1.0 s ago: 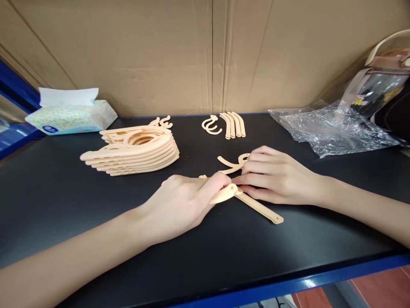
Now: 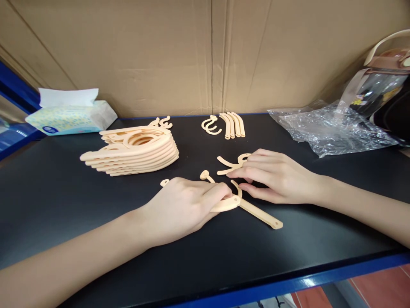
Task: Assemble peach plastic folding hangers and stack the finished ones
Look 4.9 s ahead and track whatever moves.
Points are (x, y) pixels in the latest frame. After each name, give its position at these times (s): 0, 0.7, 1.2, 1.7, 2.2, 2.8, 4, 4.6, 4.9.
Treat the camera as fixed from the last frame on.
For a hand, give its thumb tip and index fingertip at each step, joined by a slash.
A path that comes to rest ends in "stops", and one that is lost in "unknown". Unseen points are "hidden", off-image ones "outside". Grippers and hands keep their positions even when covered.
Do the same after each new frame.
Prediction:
right hand: (241, 185)/(231, 178) (244, 183)/(253, 188) (243, 189)/(244, 188) (243, 183)/(236, 179) (242, 182)/(234, 177) (242, 182)/(236, 175) (244, 183)/(228, 173) (243, 183)/(235, 180) (244, 183)/(236, 181)

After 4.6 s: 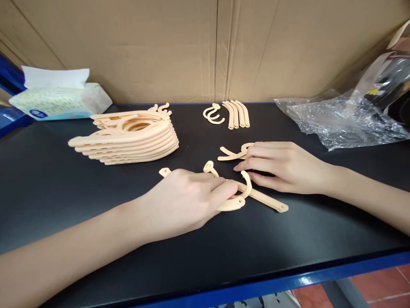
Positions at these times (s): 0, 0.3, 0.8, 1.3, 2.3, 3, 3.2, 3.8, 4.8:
peach hanger arm with end holes: (228, 204) (228, 204) (228, 204) (228, 205) (228, 205) (228, 206) (228, 205) (233, 187) (229, 179)
peach notched hanger extension: (240, 155) (240, 155) (240, 155) (240, 155) (240, 155) (240, 155) (240, 155) (240, 155) (247, 151)
left hand: (232, 195)/(232, 193) (230, 197)/(232, 193) (235, 200)/(233, 196) (233, 200)/(230, 196) (230, 203)/(233, 198) (232, 201)/(231, 199) (228, 201)/(229, 199) (230, 192)/(233, 189) (226, 185)/(228, 181)
right hand: (248, 175)/(238, 172) (249, 175)/(239, 173) (248, 175)/(238, 173) (248, 176)/(239, 172) (248, 175)/(238, 170) (248, 174)/(237, 168) (247, 175)/(237, 168) (249, 182)/(241, 174) (246, 156)/(239, 144)

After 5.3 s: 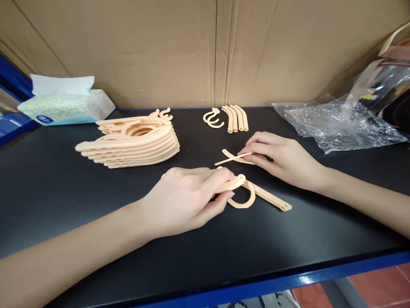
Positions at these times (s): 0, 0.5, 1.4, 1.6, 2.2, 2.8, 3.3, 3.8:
peach hanger arm with end holes: (229, 185) (225, 188) (221, 186) (221, 189) (226, 184) (227, 190) (227, 190) (228, 193)
peach notched hanger extension: (245, 155) (252, 159) (260, 175) (264, 190) (259, 181) (256, 176) stops
left hand: (226, 189)/(229, 186) (218, 193)/(223, 192) (221, 185)/(219, 185) (221, 186)/(221, 186) (228, 188)/(223, 187) (230, 192)/(224, 193) (230, 193)/(227, 193) (231, 197)/(229, 196)
right hand: (247, 156)/(241, 159) (248, 165)/(255, 167) (249, 190)/(248, 176) (254, 208)/(241, 193) unknown

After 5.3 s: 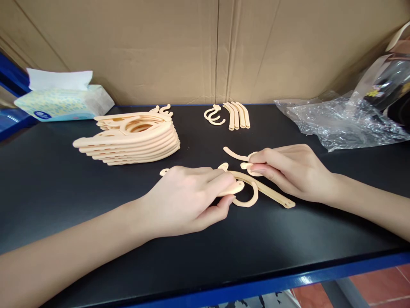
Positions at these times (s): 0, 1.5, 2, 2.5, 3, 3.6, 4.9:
peach hanger arm with end holes: (231, 189) (234, 194) (233, 194) (233, 195) (228, 190) (229, 202) (220, 191)
peach notched hanger extension: (252, 170) (242, 176) (252, 170) (251, 172) (248, 179) (247, 192) (252, 188)
left hand: (228, 192)/(228, 193) (231, 198)/(234, 198) (231, 197)/(232, 198) (230, 197)/(233, 196) (221, 189)/(230, 185) (228, 195)/(227, 196) (230, 186)/(232, 185)
right hand: (252, 170)/(251, 170) (247, 181)/(234, 171) (254, 171)/(250, 169) (252, 169)/(257, 176) (249, 182)/(250, 184) (248, 193)/(271, 202) (251, 196)/(248, 188)

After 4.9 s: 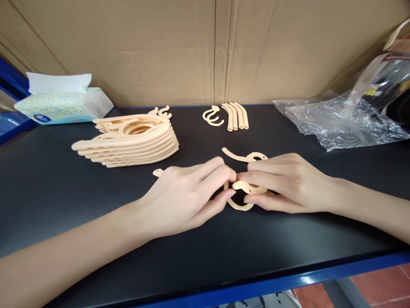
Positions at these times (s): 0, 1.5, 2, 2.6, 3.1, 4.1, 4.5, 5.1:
peach hanger arm with end holes: (218, 192) (161, 166) (161, 168) (162, 168) (169, 172) (168, 171) (176, 166) (173, 169)
peach notched hanger extension: (250, 189) (244, 195) (244, 196) (244, 192) (244, 187) (249, 181) stops
left hand: (228, 187)/(230, 186) (224, 189)/(218, 194) (225, 189)/(216, 197) (214, 190)/(223, 195) (230, 194)/(232, 194) (229, 196)/(221, 201) (221, 197)/(213, 206) (226, 189)/(231, 189)
right hand: (249, 197)/(246, 189) (242, 208)/(253, 196) (243, 211)/(256, 199) (242, 200)/(251, 193) (242, 192)/(249, 189) (247, 182)/(252, 184) stops

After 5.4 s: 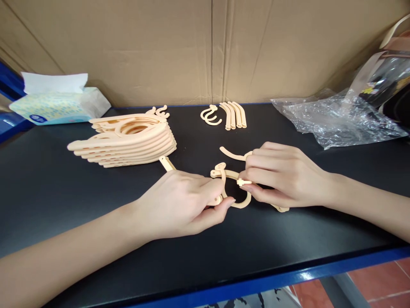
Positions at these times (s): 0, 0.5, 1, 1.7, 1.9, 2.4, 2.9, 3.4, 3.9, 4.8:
peach hanger arm with end holes: (168, 165) (184, 168) (185, 167) (180, 168) (179, 164) (182, 163) (179, 164) (169, 166) stops
peach hanger hook: (238, 205) (238, 205) (239, 204) (239, 200) (239, 197) (234, 204) (235, 203) (234, 197) stops
peach hanger arm with end holes: (233, 175) (233, 175) (233, 175) (234, 171) (247, 176) stops
left hand: (227, 197)/(206, 212) (214, 204)/(214, 219) (221, 193)/(226, 199) (227, 193)/(230, 192) (229, 194)/(234, 188) (229, 192)/(217, 200) (235, 207)/(223, 199) (229, 198)/(219, 195) stops
right hand: (242, 185)/(252, 187) (240, 186)/(248, 186) (242, 187)/(248, 188) (243, 186)/(242, 185) (243, 182)/(236, 179) (244, 181)/(237, 179) (244, 180)/(233, 176) (245, 178)/(236, 176) stops

